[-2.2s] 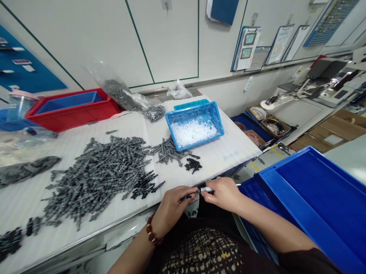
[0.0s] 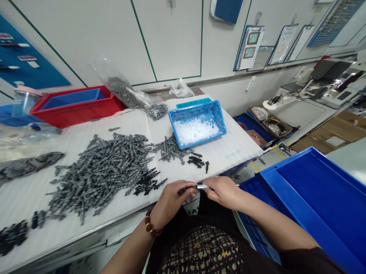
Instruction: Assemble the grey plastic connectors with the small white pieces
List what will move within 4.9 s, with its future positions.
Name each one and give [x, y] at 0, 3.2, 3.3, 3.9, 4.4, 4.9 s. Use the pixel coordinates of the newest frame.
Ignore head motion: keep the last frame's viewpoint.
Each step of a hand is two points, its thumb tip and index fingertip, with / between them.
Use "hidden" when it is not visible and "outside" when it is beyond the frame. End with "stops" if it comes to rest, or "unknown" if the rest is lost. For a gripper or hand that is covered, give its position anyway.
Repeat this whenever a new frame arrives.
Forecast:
white pen-shaped hand tool: [202, 186] [219, 185] [220, 184] [229, 170] [209, 181] [201, 194]
handful of black plastic connectors: [185, 190] hidden [163, 185] [173, 188] [181, 190] [180, 200]
left hand: [193, 188]/[198, 187] [176, 178]/[185, 182] [174, 177]/[180, 179] [191, 161]/[192, 162] [188, 188]/[190, 186] [188, 198]/[191, 196]
right hand: [206, 189]/[206, 192] [212, 191]/[213, 187] [216, 186]/[217, 185] [229, 172]/[226, 175] [211, 183]/[210, 188] [205, 197]/[206, 200]

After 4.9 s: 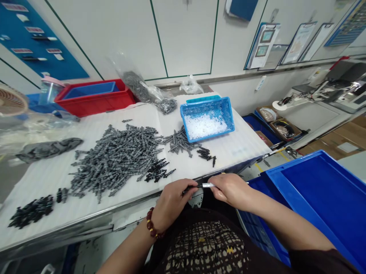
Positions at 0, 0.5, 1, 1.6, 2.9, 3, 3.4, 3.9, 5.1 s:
white pen-shaped hand tool: [208, 185] [208, 187] [207, 187] [207, 188] [261, 165] [255, 162] [231, 162] [215, 175] [211, 186]
handful of black plastic connectors: [189, 189] [193, 189] [190, 191] [189, 192] [188, 167] [196, 157] [205, 150] [190, 175] [192, 190]
left hand: [196, 187]/[198, 186] [199, 189]/[202, 189] [196, 188]/[200, 187] [195, 189]/[199, 189] [197, 158]/[193, 161] [203, 159]/[203, 159] [203, 156]/[207, 157] [199, 174]/[200, 173] [201, 187]/[205, 184]
right hand: [212, 188]/[213, 191] [206, 190]/[213, 191] [211, 191]/[212, 193] [206, 191]/[211, 193] [256, 161]/[251, 164] [252, 162]/[244, 161] [233, 164]/[226, 161] [218, 176]/[219, 182] [206, 188]/[216, 189]

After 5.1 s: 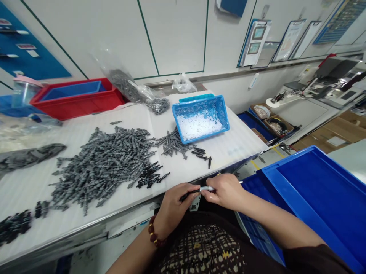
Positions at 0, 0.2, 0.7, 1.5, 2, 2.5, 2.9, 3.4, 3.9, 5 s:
white pen-shaped hand tool: [207, 189] [206, 187] [202, 187] [206, 189] [210, 184] [220, 173] [221, 169] [213, 172] [205, 180] [208, 185]
handful of black plastic connectors: [187, 195] [186, 193] [182, 191] [183, 195] [181, 191] [190, 157] [188, 163] [184, 173] [185, 183] [186, 189]
left hand: [197, 191]/[201, 188] [196, 190]/[199, 186] [192, 187]/[196, 185] [193, 192]/[196, 189] [191, 188]/[193, 185] [198, 157]/[200, 157] [202, 158]/[204, 159] [194, 172]/[195, 172] [196, 182]/[199, 179] [197, 188]/[200, 185]
right hand: [203, 191]/[213, 191] [204, 191]/[210, 191] [208, 191]/[206, 194] [201, 192]/[211, 192] [205, 186]/[214, 188] [219, 175]/[212, 171] [222, 172]/[218, 176] [216, 175]/[217, 180] [210, 183]/[211, 186] [214, 187]/[215, 192]

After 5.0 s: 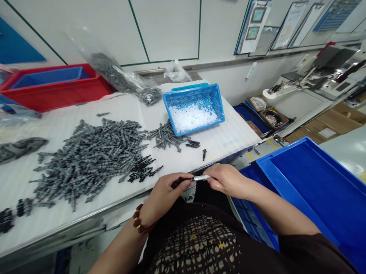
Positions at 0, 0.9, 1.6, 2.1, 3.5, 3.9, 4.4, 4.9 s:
white pen-shaped hand tool: [202, 177] [202, 180] [203, 177] [203, 177] [212, 160] [196, 173] [190, 180] [192, 174]
handful of black plastic connectors: [179, 182] [179, 184] [180, 185] [182, 187] [191, 145] [184, 157] [178, 160] [168, 163]
left hand: [190, 180]/[194, 177] [189, 183]/[194, 179] [189, 181]/[194, 178] [190, 183]/[195, 178] [189, 146]/[192, 146] [194, 154]/[192, 157] [188, 157]/[187, 159] [178, 159]/[179, 158]
right hand: [208, 179]/[209, 184] [201, 181]/[207, 183] [198, 179]/[209, 181] [195, 180]/[209, 180] [212, 162]/[206, 158] [202, 175]/[195, 169] [192, 184]/[199, 180] [193, 177]/[187, 175]

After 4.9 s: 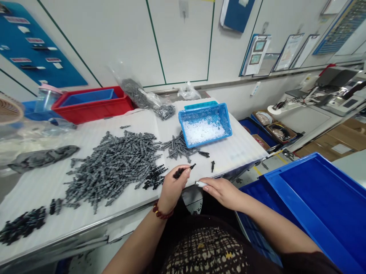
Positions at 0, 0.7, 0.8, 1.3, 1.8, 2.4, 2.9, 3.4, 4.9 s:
white pen-shaped hand tool: [202, 184] [211, 185] [211, 187] [206, 191] [206, 191] [208, 192] [216, 183] [220, 177] [208, 187]
handful of black plastic connectors: [180, 173] [183, 191] [185, 194] [188, 198] [187, 199] [187, 200] [182, 177] hidden [190, 187]
left hand: [190, 170]/[190, 168] [193, 188]/[195, 186] [194, 191]/[197, 189] [196, 194]/[200, 192] [197, 194]/[202, 191] [197, 195]/[201, 192] [192, 165]/[189, 172] [205, 159]/[208, 159] [202, 188]/[205, 183]
right hand: [203, 188]/[197, 185] [211, 187]/[214, 193] [210, 189]/[214, 195] [204, 194]/[209, 194] [207, 195]/[210, 197] [203, 195]/[212, 197] [212, 186]/[219, 191] [221, 179]/[219, 183] [210, 190]/[209, 193]

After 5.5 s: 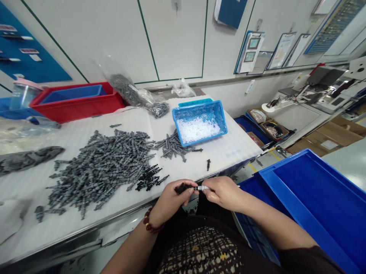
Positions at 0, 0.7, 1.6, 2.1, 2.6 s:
white pen-shaped hand tool: [203, 188] [209, 185] [218, 179] [221, 180] [222, 181]
handful of black plastic connectors: [182, 188] [179, 187] [184, 183] [189, 184] [191, 186]
left hand: [194, 188]/[198, 187] [192, 186]/[192, 184] [195, 172]/[190, 174] [201, 173]/[194, 177] [203, 176]/[197, 176]
right hand: [205, 191]/[207, 195] [204, 186]/[211, 191] [212, 181]/[216, 186] [216, 183]/[220, 188] [215, 184]/[215, 184]

